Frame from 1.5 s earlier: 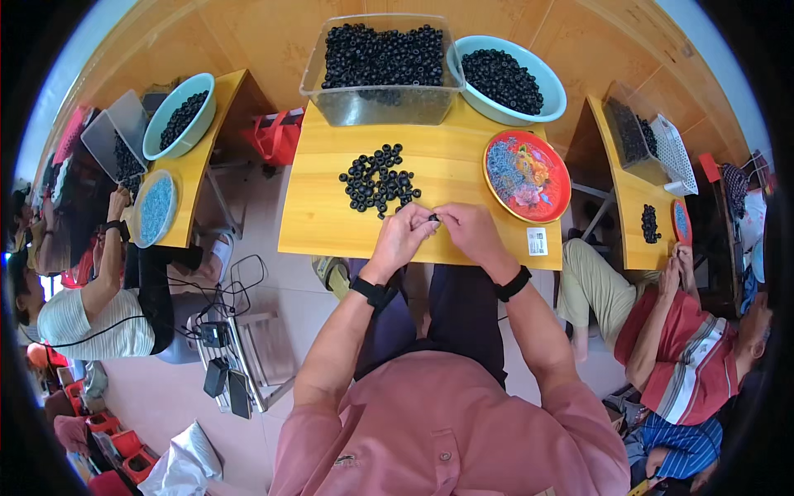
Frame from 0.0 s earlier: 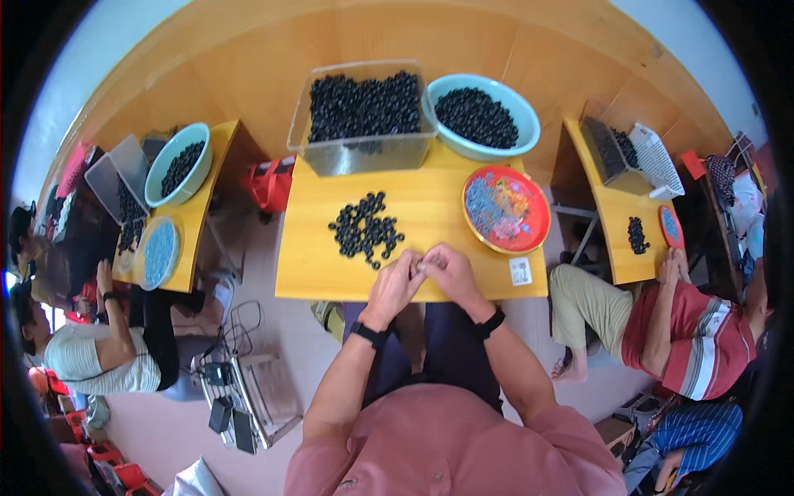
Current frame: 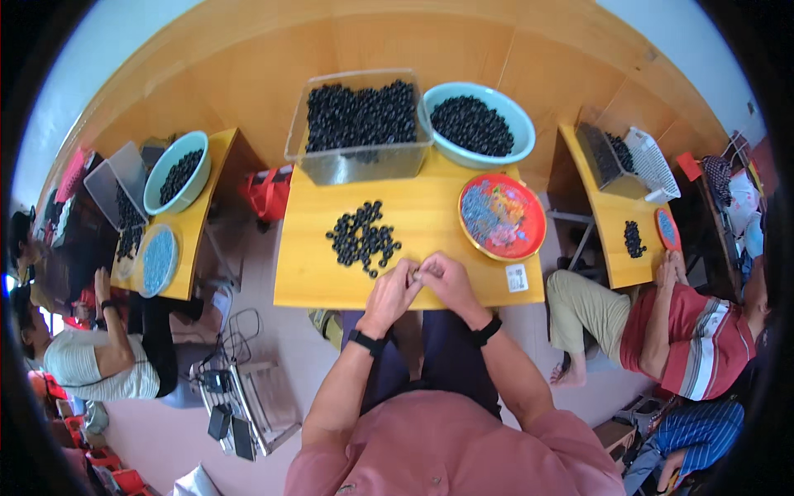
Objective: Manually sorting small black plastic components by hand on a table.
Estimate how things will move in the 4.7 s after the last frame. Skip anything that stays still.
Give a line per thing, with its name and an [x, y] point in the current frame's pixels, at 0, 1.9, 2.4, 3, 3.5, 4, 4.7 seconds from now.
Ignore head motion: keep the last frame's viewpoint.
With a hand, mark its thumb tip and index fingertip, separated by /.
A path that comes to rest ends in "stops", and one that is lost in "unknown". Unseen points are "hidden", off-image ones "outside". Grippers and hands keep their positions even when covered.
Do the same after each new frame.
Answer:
small black plastic wheel: hidden [399, 246] [406, 258] [413, 271] stops
left hand: [422, 279]/[414, 267] [428, 283]/[412, 290] [417, 275]/[415, 258] [417, 277]/[412, 269] stops
right hand: [420, 274]/[424, 273] [410, 248]/[410, 241] [414, 266]/[426, 264] [490, 236]/[493, 232] [495, 238]/[502, 234] [418, 275]/[424, 266] [427, 264]/[428, 261]

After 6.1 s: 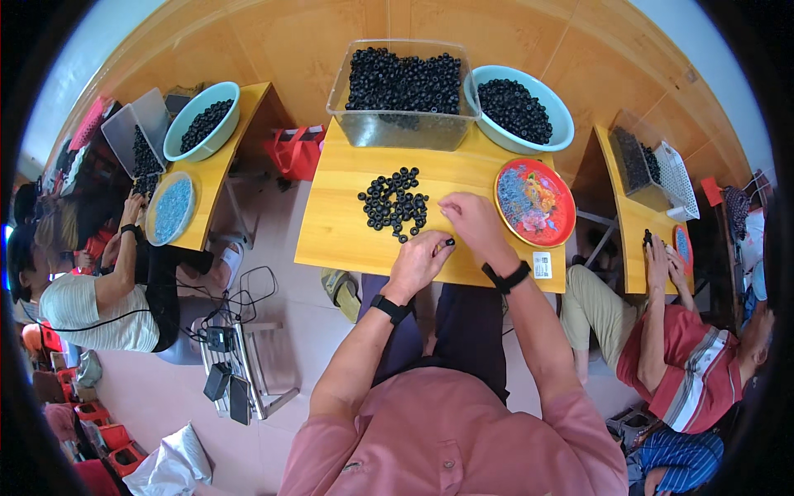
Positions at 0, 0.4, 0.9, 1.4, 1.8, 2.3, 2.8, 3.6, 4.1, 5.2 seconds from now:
right hand: [445, 209]/[443, 203] [436, 198]/[436, 195] [462, 235]/[462, 231] [460, 242]/[461, 239] [457, 246]/[458, 239] [459, 247]/[461, 241] [459, 246]/[459, 241] [452, 240]/[450, 235] [452, 239]/[451, 231] [457, 245]/[458, 239]

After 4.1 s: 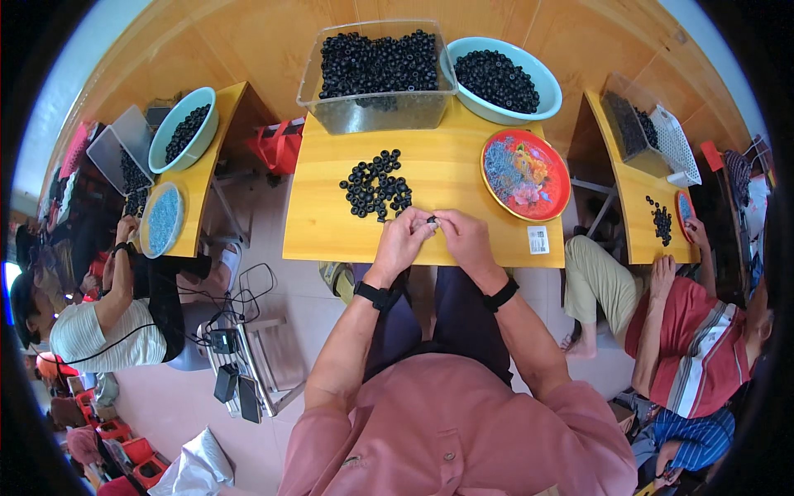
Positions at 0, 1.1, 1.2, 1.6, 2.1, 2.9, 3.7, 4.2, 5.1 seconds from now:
left hand: [433, 223]/[430, 221] [437, 227]/[433, 219] [437, 228]/[433, 220] [436, 228]/[432, 222] [433, 219]/[431, 218] [442, 230]/[430, 220] [443, 236]/[428, 235] [452, 241]/[434, 243] [435, 223]/[427, 217]
right hand: [441, 220]/[440, 211] [447, 225]/[448, 219] [447, 225]/[449, 219] [445, 221]/[443, 217] [440, 217]/[435, 210] [440, 222]/[441, 222] [437, 228]/[440, 228] [524, 112]/[529, 97] [438, 215]/[437, 205]

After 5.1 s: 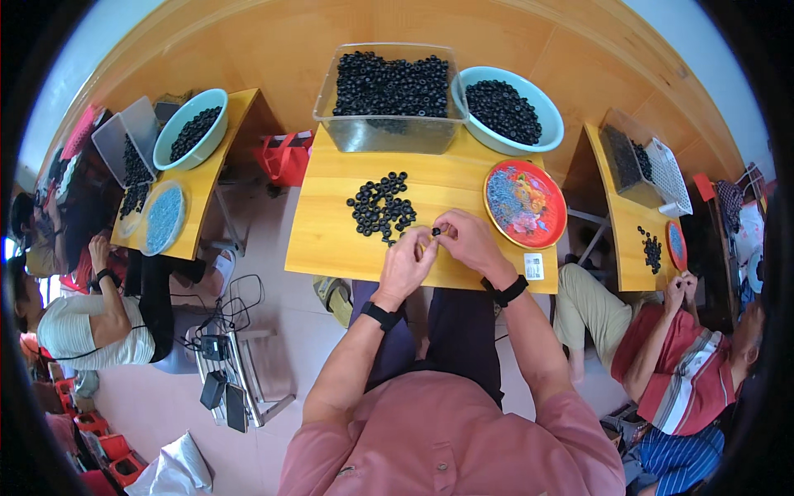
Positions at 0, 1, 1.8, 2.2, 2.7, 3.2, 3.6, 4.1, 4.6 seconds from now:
small black plastic wheel: [435, 231] [435, 252] stops
right hand: [439, 237]/[439, 228] [464, 237]/[464, 233] [537, 215]/[535, 205] [541, 224]/[536, 219] [518, 227]/[513, 222] [539, 216]/[538, 208] [560, 223]/[559, 220] [564, 221]/[563, 218] [555, 220]/[554, 219]

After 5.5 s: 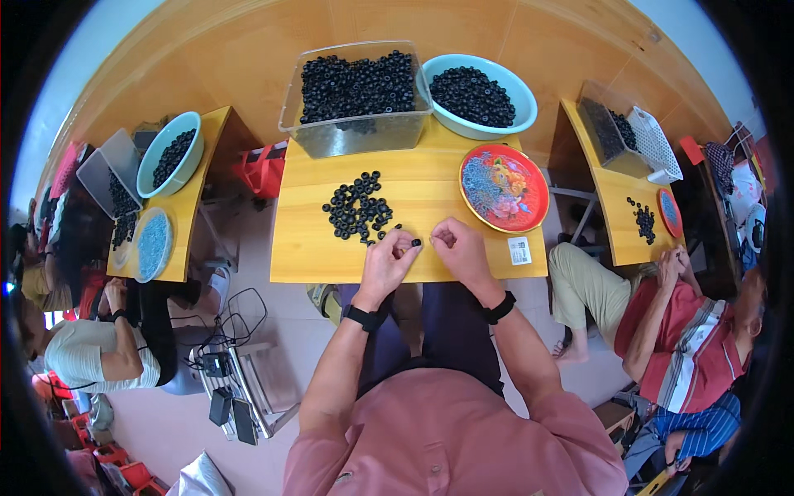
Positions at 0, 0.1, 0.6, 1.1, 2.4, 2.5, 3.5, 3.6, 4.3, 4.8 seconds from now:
small black plastic wheel: [416, 242] [413, 241] [412, 242] [422, 251] [428, 256] [429, 257] [419, 246] stops
small black plastic wheel: [398, 226] [398, 226] [398, 226] [398, 226] [398, 226] [398, 226] [426, 233] [427, 234] hidden hidden
left hand: [417, 247]/[409, 241] [416, 247]/[408, 240] [415, 246]/[407, 240] [423, 256]/[416, 248] [427, 260]/[421, 252] [428, 261]/[422, 253] [421, 252]/[412, 244] stops
right hand: [435, 236]/[436, 231] [430, 239]/[430, 233] [422, 246]/[421, 237] [429, 239]/[432, 234] [413, 222]/[410, 218] [409, 222]/[406, 218] [433, 234]/[433, 229] [430, 236]/[432, 231] [434, 234]/[435, 230] [430, 241]/[430, 235]

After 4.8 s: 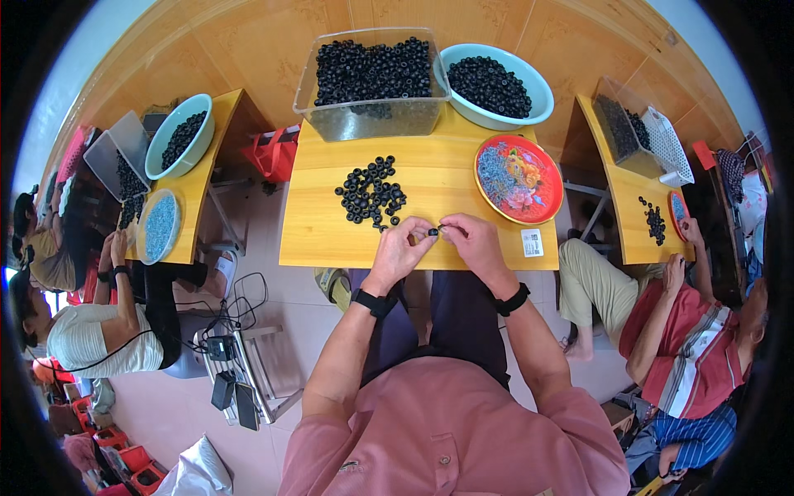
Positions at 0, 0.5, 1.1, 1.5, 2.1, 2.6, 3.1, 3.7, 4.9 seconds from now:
left hand: [434, 237]/[427, 228] [433, 236]/[429, 227] [433, 236]/[426, 231] [428, 229]/[422, 226] [437, 238]/[429, 224] [443, 252]/[430, 244] [446, 254]/[428, 247] [448, 250]/[430, 253] [434, 244]/[435, 234]
right hand: [445, 229]/[445, 223] [443, 230]/[443, 226] [441, 227]/[439, 225] [435, 228]/[432, 224] [441, 228]/[441, 226] [435, 243]/[440, 242] [437, 243]/[437, 241] [444, 184]/[440, 178] [446, 233]/[447, 227]

